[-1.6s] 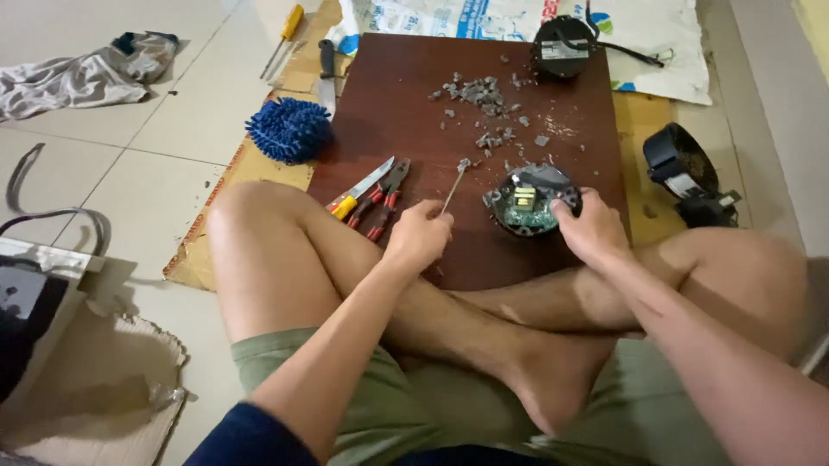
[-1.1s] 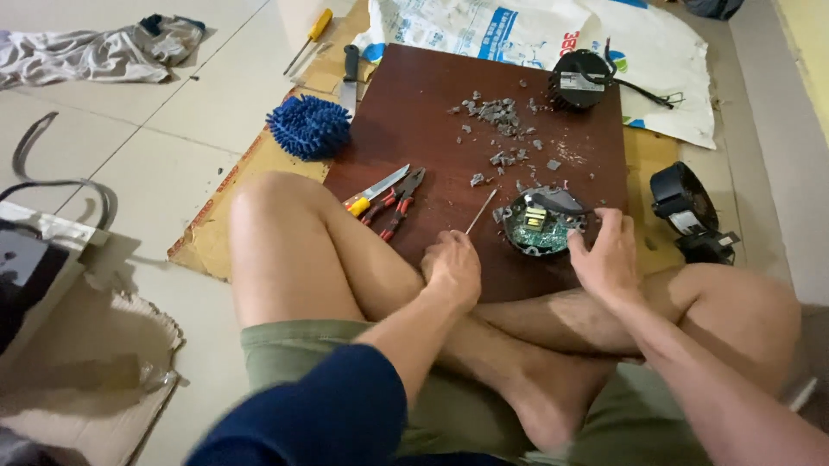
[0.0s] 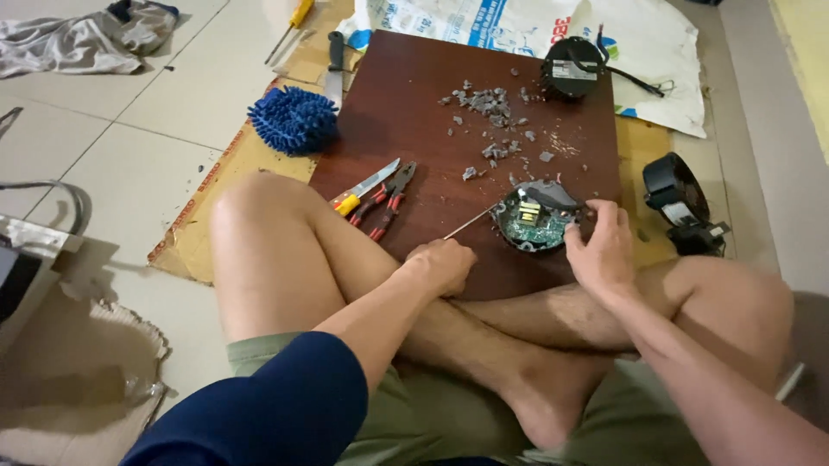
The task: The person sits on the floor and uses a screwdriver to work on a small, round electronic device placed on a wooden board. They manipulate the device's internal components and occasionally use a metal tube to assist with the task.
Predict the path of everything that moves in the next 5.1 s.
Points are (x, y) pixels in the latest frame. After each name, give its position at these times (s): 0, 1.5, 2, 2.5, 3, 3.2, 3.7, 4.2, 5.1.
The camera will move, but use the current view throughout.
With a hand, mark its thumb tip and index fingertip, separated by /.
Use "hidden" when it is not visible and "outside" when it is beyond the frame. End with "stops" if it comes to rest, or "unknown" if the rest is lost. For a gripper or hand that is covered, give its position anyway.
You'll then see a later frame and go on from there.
left hand: (459, 279)/(458, 271) (469, 253)/(469, 252) stops
right hand: (569, 233)/(589, 209) (561, 233)/(578, 220) (556, 232)/(572, 229) (555, 227)/(579, 216) (549, 234)/(577, 217) stops

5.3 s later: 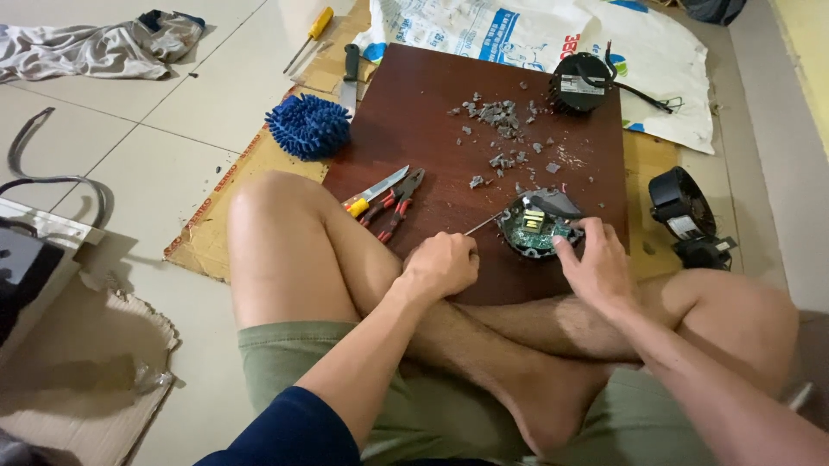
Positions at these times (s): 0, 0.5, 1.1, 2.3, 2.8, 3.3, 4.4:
screwdriver with orange and navy handle: hidden hidden (54, 393) (54, 393) (54, 393) (54, 393) (97, 370)
left hand: (469, 261)/(472, 262) (472, 260)/(474, 262) (300, 246)/(301, 225) (322, 254)/(324, 247) (290, 255)/(293, 244) (170, 321)/(156, 319) (95, 367)/(103, 359)
right hand: (554, 246)/(574, 231) (556, 244)/(575, 231) (560, 243)/(573, 239) (562, 246)/(571, 242) (556, 244)/(570, 239) (575, 228)/(581, 238) (574, 225)/(582, 232)

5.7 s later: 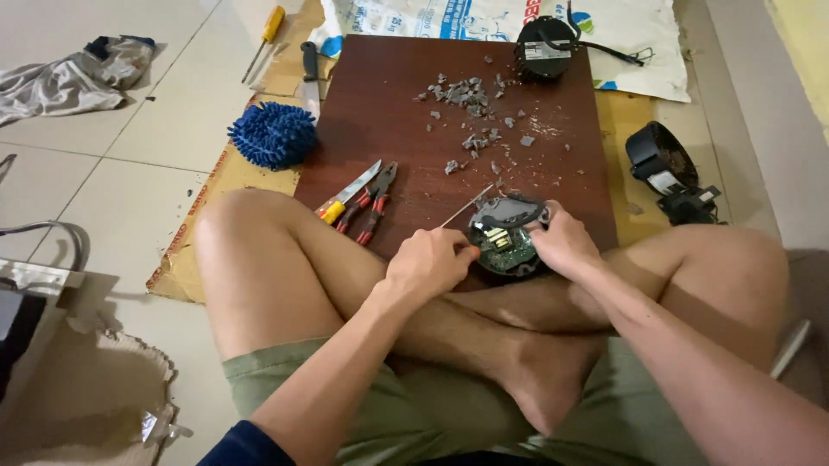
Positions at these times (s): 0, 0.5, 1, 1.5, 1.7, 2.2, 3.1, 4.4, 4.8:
round black device with exposed green circuit board: (508, 236) (511, 237) (508, 237) (513, 239) (509, 239) (510, 238) (514, 221) (520, 206) (522, 207)
screwdriver with orange and navy handle: (464, 247) (475, 247) (481, 244) (482, 242) (478, 243) (476, 245) hidden (508, 197) (507, 196)
left hand: (472, 251)/(468, 249) (470, 257)/(475, 241) (471, 253)/(464, 233) (467, 255)/(471, 236) (461, 254)/(467, 236) (454, 260)/(462, 242) (490, 234)/(490, 211) (393, 233)/(379, 224) (428, 225)/(421, 208)
right hand: (530, 222)/(543, 207) (555, 241)/(555, 227) (533, 239)/(531, 233) (557, 232)/(552, 225) (545, 239)/(542, 231) (525, 255)/(526, 251) (504, 250)/(499, 244) (490, 214)/(512, 213) (489, 211)/(509, 211)

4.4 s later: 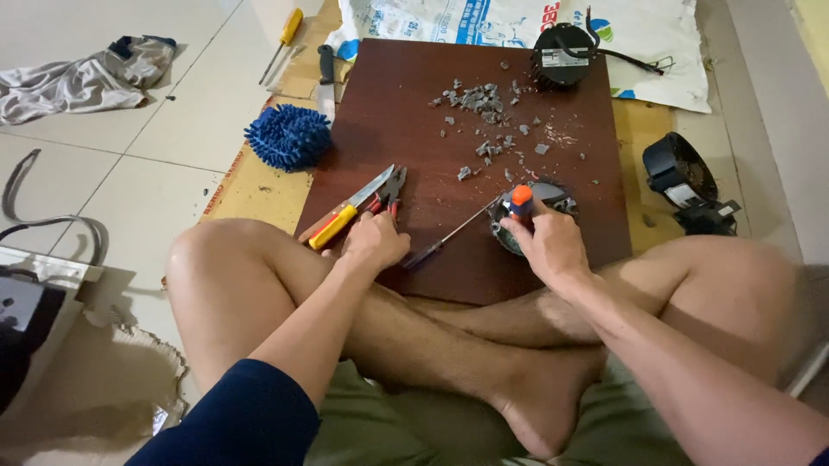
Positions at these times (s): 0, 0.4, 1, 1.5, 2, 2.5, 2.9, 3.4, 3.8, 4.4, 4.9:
round black device with exposed green circuit board: (532, 216) (535, 217) (533, 222) (533, 222) (533, 222) (533, 222) (537, 217) (533, 219) (539, 222) (542, 218) (550, 218)
screwdriver with orange and navy handle: (521, 207) (520, 207) (526, 212) (526, 212) (526, 212) (522, 206) (528, 206) (513, 194) (531, 208) (537, 208) (546, 213)
silver metal tube: (810, 371) (810, 371) (810, 371) (781, 384) (756, 237) (491, 233) (500, 248) (509, 248) (498, 235) (506, 235) (520, 247)
left hand: (404, 239)/(390, 229) (440, 233)/(433, 215) (500, 264)/(494, 251) (527, 275)/(523, 266) (606, 237)/(619, 272) (500, 258)/(486, 280) (497, 276)/(484, 312) (506, 274)/(487, 307) (494, 260)/(475, 289) (501, 261)/(480, 292) (514, 279)/(488, 299)
right hand: (503, 223)/(525, 223) (501, 221)/(521, 221) (663, 226)/(682, 210) (735, 403)/(745, 415) (740, 202)/(719, 204) (514, 228)/(529, 201) (505, 221)/(525, 212) (517, 222)/(516, 206) (521, 219)/(540, 233) (523, 222)/(538, 219) (527, 223)/(542, 222)

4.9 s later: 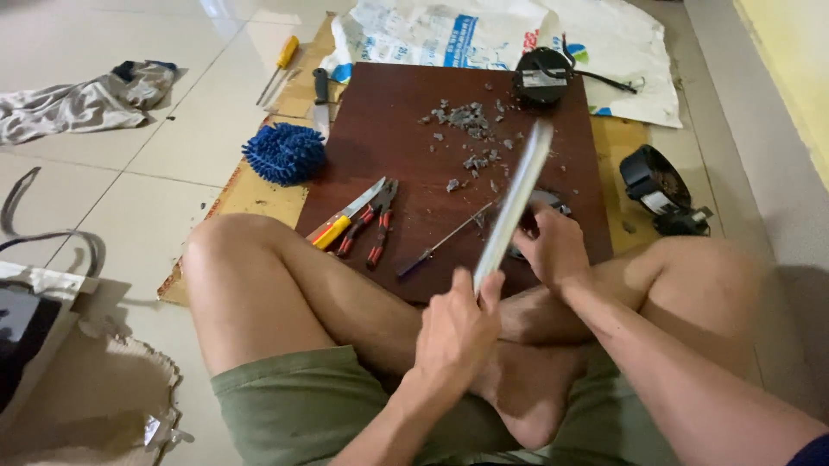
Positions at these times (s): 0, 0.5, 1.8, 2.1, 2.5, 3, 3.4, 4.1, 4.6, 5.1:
round black device with exposed green circuit board: (532, 224) (531, 224) (529, 238) (532, 242) (520, 248) (516, 243) (519, 236) (519, 246) (509, 251) (503, 248)
screwdriver with orange and navy handle: (527, 217) (523, 214) (504, 232) (504, 232) (495, 254) (500, 245) (510, 255) (489, 246) (463, 259) (453, 257)
silver metal tube: (499, 242) (496, 223) (403, 200) (414, 199) (406, 210) stops
left hand: (496, 275)/(473, 297) (495, 262)/(474, 292) (397, 230)/(390, 215) (412, 225)/(401, 220) (499, 251)/(497, 259) (505, 266)/(497, 263) (521, 272)/(509, 255) (503, 249)/(493, 250) (460, 257)/(460, 255) (457, 258)/(447, 257)
right hand: (510, 228)/(524, 227) (514, 225)/(525, 228) (552, 246)/(570, 230) (553, 238)/(561, 221) (508, 212)/(517, 222) (519, 215)/(537, 226) (526, 211)/(545, 218) (522, 212)/(540, 226) (508, 212)/(520, 231) (513, 222)/(535, 234)

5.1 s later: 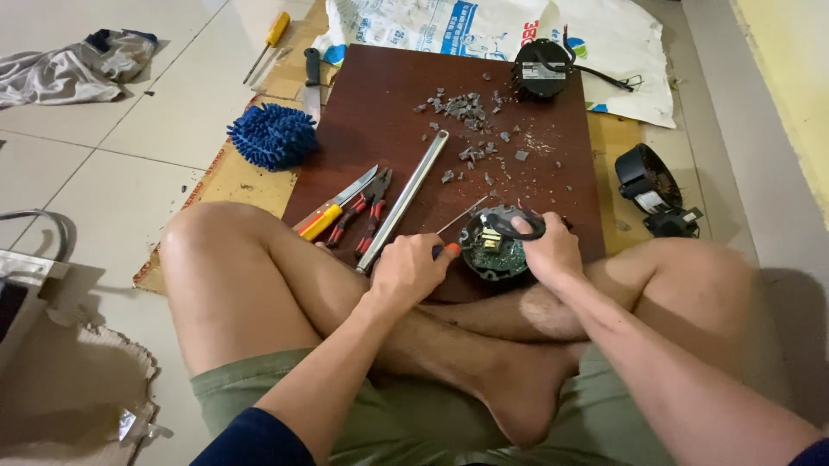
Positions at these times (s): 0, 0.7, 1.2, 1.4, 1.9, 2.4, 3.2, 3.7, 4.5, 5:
round black device with exposed green circuit board: (499, 243) (498, 248) (502, 252) (495, 246) (500, 249) (494, 252) (492, 251) stops
screwdriver with orange and navy handle: (449, 251) (469, 253) (481, 251) (473, 254) (450, 262) (467, 272) stops
left hand: (455, 252)/(444, 251) (466, 248)/(460, 256) (477, 251)/(467, 259) (496, 268)/(492, 273) (453, 265)/(450, 255) (469, 279)/(470, 271) (466, 274)/(469, 275) stops
right hand: (513, 217)/(533, 230) (504, 220)/(512, 225) (499, 221)/(508, 217) (504, 218)/(510, 216) (516, 250)/(541, 243) (491, 260)/(502, 245) (502, 247)/(515, 243) (487, 251)/(487, 241) (493, 247)/(495, 233) (493, 253)/(482, 236)

